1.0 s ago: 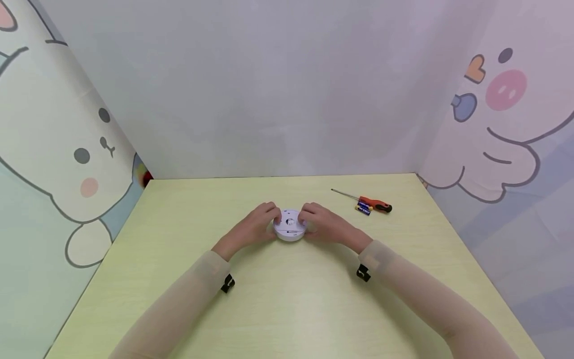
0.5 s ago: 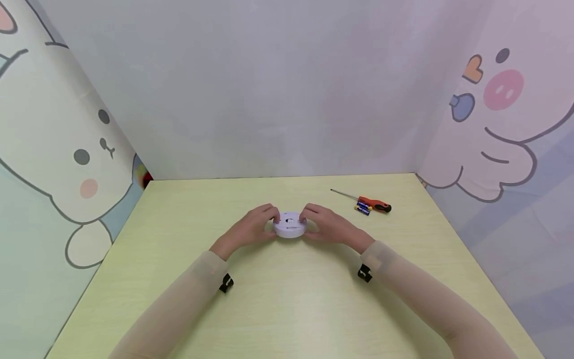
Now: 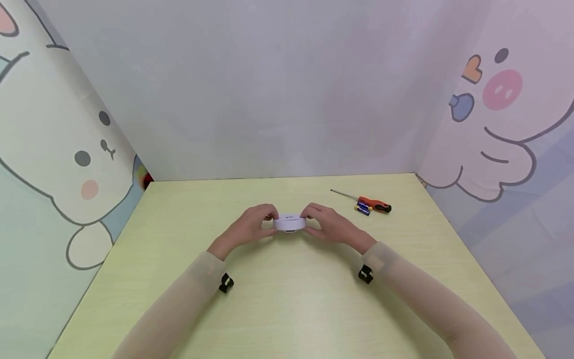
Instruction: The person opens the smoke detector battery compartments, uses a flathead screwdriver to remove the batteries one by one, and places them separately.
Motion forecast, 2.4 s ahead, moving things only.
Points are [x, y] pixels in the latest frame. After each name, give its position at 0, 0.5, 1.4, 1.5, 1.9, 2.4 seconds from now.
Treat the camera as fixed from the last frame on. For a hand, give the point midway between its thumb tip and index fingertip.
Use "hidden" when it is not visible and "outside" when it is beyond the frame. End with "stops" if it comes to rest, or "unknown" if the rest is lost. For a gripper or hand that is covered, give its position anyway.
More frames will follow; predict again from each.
left hand: [276, 229] [278, 223] [278, 211] [279, 212] [279, 214] [278, 217]
right hand: [303, 227] [303, 223] [301, 207] [301, 208] [301, 213] [300, 215]

